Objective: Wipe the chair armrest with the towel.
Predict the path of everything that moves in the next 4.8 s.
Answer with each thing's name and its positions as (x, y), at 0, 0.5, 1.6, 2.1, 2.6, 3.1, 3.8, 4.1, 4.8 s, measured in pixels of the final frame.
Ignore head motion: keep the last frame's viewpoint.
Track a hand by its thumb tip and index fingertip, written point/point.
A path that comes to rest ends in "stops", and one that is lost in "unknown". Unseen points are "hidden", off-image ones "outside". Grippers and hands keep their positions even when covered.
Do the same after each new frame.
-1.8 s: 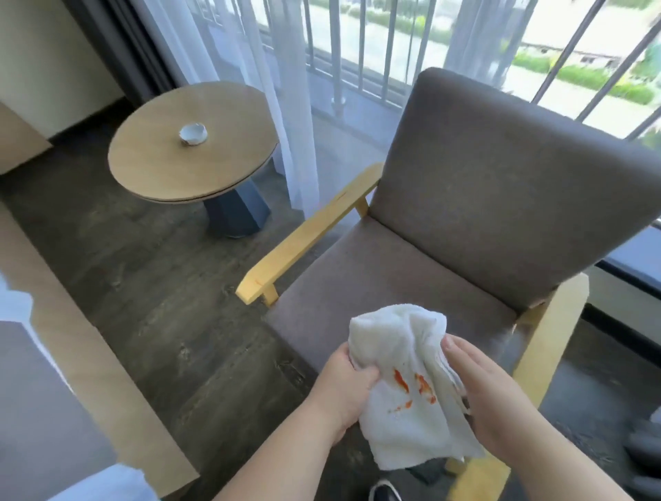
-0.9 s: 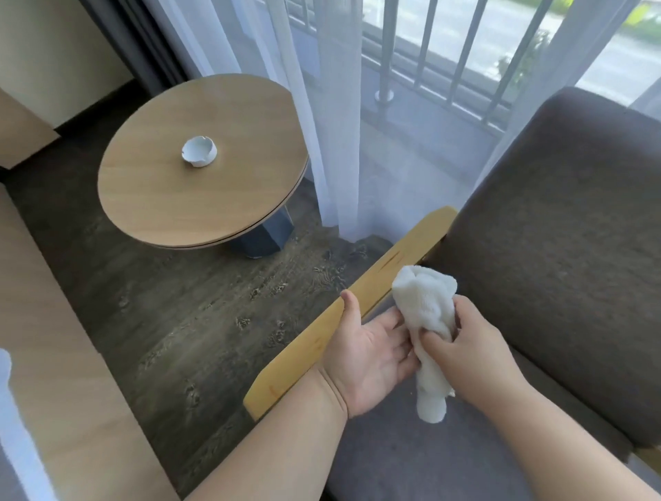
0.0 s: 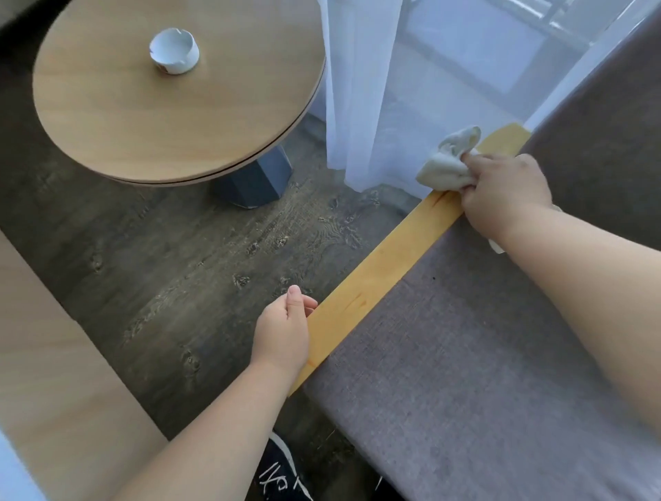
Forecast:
stained white towel: (456, 171) (411, 218) (305, 398) (350, 289) (467, 186) (487, 130) (382, 255) (328, 305) outside
left hand: (289, 285)/(313, 309) (266, 299)/(311, 320) (204, 316)/(267, 329) (230, 292)/(285, 302) (262, 265)/(314, 283) (375, 190)/(402, 205) (307, 278)/(335, 291) (245, 311)/(291, 316) (197, 417)/(232, 405)
right hand: (478, 178)/(469, 166) (434, 229)/(423, 211) (325, 368)/(312, 347) (362, 280)/(349, 281) (488, 180)/(462, 171) (507, 141)/(497, 137) (402, 275)/(395, 268) (345, 326)/(338, 312) (198, 466)/(201, 457)

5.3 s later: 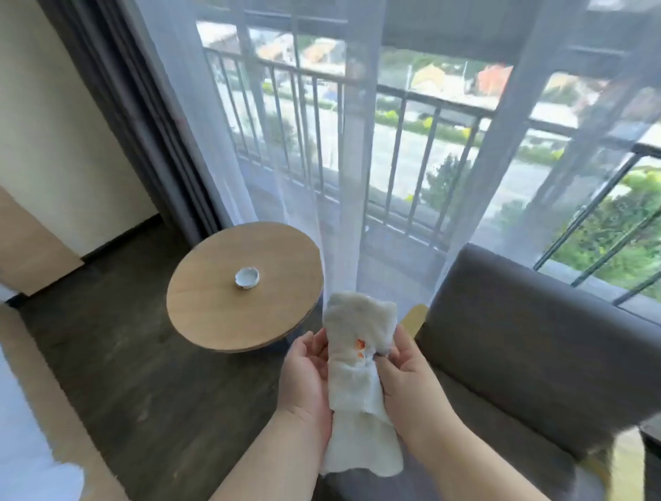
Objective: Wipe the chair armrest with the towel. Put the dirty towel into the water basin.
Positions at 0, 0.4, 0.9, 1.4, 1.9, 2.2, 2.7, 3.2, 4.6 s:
stained white towel: (359, 382) (613, 309) hidden hidden hidden hidden hidden hidden hidden
left hand: (316, 337)/(345, 335) (531, 209)/(621, 250) unknown
right hand: (365, 361)/(357, 329) outside/(656, 207) unknown

